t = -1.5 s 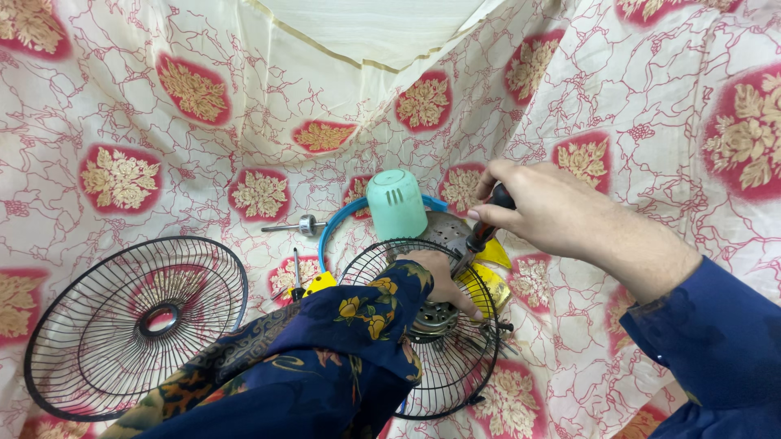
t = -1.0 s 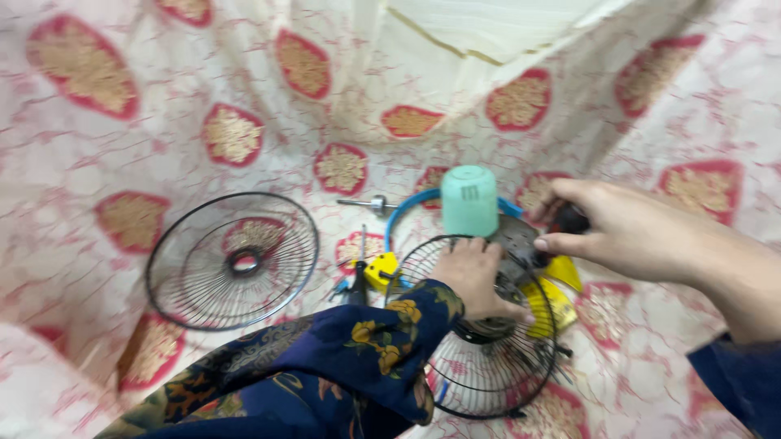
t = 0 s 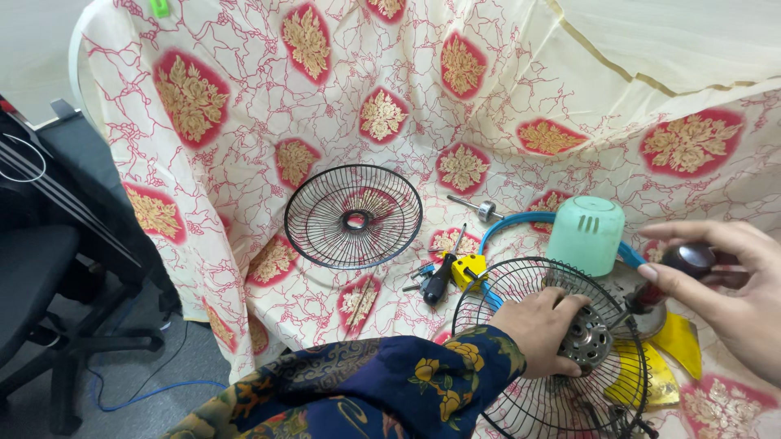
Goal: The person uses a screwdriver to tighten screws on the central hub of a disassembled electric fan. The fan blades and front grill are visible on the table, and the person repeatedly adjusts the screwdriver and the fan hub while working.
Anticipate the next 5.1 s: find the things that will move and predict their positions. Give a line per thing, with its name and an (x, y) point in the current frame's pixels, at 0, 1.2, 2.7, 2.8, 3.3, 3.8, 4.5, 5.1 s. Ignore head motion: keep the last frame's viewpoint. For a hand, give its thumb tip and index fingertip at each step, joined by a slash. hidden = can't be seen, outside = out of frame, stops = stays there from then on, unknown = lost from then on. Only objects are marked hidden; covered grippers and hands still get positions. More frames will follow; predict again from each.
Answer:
red and black screwdriver: (659, 283) (656, 284) (663, 277) (665, 279) (661, 278) (658, 280) (654, 279) (689, 290)
right hand: (653, 273)/(654, 238) (660, 260)/(671, 241) (674, 256)/(689, 231) (687, 255)/(693, 219) (666, 256)/(678, 219) (656, 257)/(677, 231) (667, 255)/(685, 217) (701, 270)/(728, 234)

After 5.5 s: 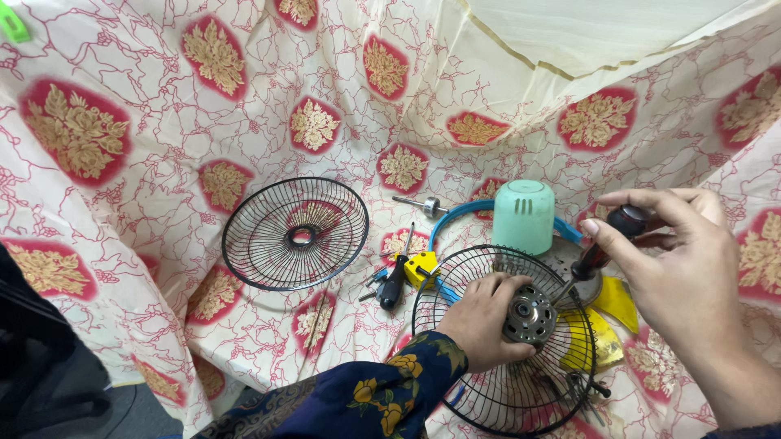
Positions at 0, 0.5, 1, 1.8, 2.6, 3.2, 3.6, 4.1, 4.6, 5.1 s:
red and black screwdriver: (596, 254) (577, 244) (581, 248) (583, 244) (588, 243) (587, 251) (582, 251) (584, 254) (580, 252) (572, 254)
right hand: (595, 230)/(611, 199) (572, 219)/(588, 191) (576, 221)/(596, 198) (595, 211)/(595, 183) (589, 220)/(608, 197) (582, 223)/(592, 193) (580, 231)/(599, 204) (580, 233)/(592, 208) (579, 228)/(588, 198) (573, 234)/(587, 201)

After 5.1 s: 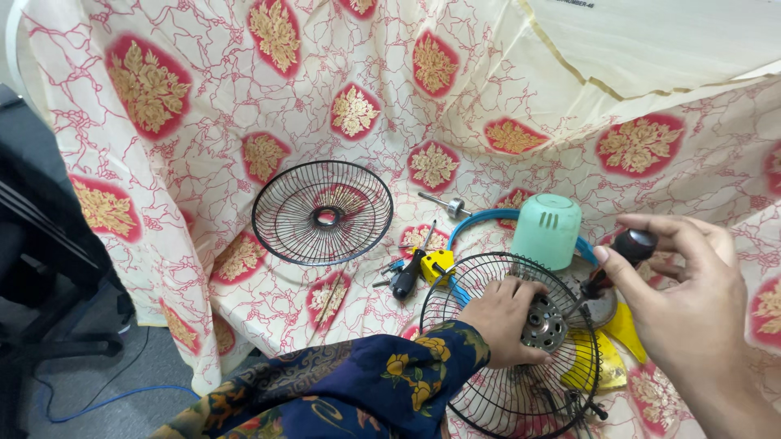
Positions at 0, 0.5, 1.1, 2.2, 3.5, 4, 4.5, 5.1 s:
red and black screwdriver: (607, 273) (628, 288) (639, 289) (635, 296) (643, 299) (644, 292) (646, 298) (640, 292)
right hand: (611, 254)/(630, 223) (631, 268)/(659, 242) (646, 266)/(667, 235) (622, 275)/(636, 242) (643, 301)/(628, 274) (636, 302)/(617, 267) (639, 314)/(618, 275) (626, 295)/(629, 257)

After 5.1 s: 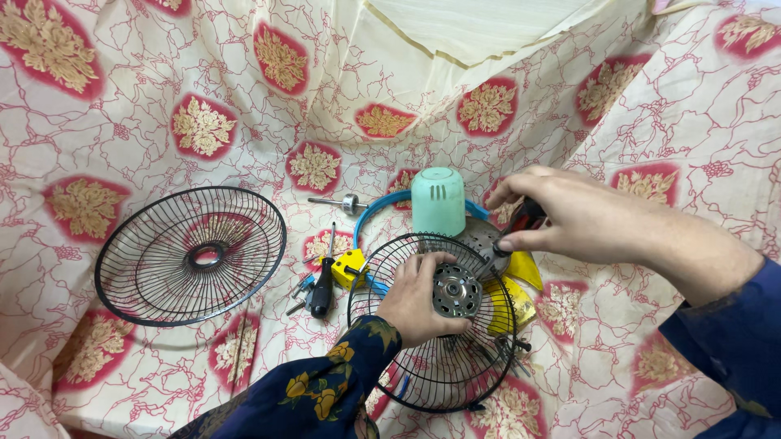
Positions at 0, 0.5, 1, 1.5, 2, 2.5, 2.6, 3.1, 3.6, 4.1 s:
left hand: (464, 329)/(447, 258) (470, 331)/(450, 258) (479, 322)/(448, 264) stops
right hand: (503, 238)/(498, 204) (498, 236)/(495, 204) (502, 239)/(491, 205) (506, 244)/(492, 212) (514, 244)/(492, 209) (525, 245)/(507, 218) (518, 245)/(509, 210) (532, 245)/(515, 211) (524, 242)/(505, 209) (523, 221)/(533, 214)

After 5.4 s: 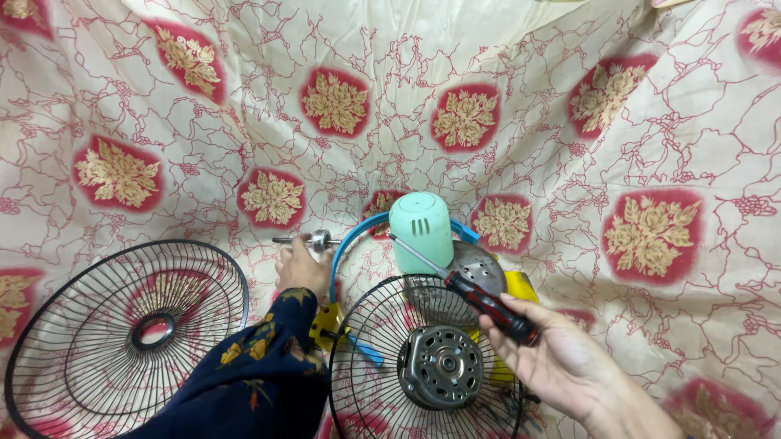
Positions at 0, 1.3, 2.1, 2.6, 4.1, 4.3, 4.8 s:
red and black screwdriver: (478, 299) (466, 301) (485, 335) (485, 349) (467, 307) (496, 287) (531, 298)
metal rotor with shaft: (318, 240) (308, 244) (266, 313) (235, 425) hidden hidden hidden
left hand: (331, 251)/(307, 236) (304, 254)/(299, 237) (286, 310)/(266, 297) (287, 351)/(289, 373) (403, 298)/(379, 270) (464, 373)/(436, 302) (492, 400)/(464, 333)
right hand: (512, 299)/(495, 304) (479, 299)/(458, 298) (476, 328)/(463, 324) (474, 326)/(463, 332) (465, 307)/(456, 305) (498, 300)/(511, 279) (512, 281)/(546, 264)

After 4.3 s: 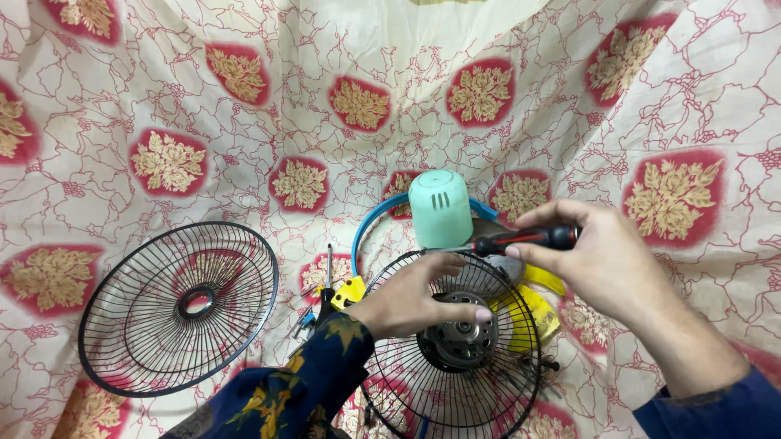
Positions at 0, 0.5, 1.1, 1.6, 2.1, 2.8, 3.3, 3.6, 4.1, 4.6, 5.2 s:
red and black screwdriver: (512, 241) (544, 243) (542, 248) (534, 254) (523, 247) (523, 244) (528, 248) (527, 250) (530, 247) (532, 247) (523, 252)
left hand: (480, 319)/(456, 263) (509, 346)/(483, 293) (501, 355)/(490, 306) (501, 309)/(495, 297) (502, 297)/(495, 283) (511, 289)/(508, 275) (506, 297)/(500, 284) (508, 298)/(500, 284) (512, 298)/(502, 283) (506, 297)/(501, 279) (504, 303)/(500, 287)
right hand: (514, 252)/(528, 235) (525, 226)/(559, 211) (526, 237)/(554, 215) (515, 220)/(524, 231) (535, 235)/(511, 207) (537, 225)/(525, 198) (537, 228)/(521, 190) (526, 228)/(522, 196) (537, 218)/(532, 191) (532, 222)/(523, 186) (533, 234)/(521, 192)

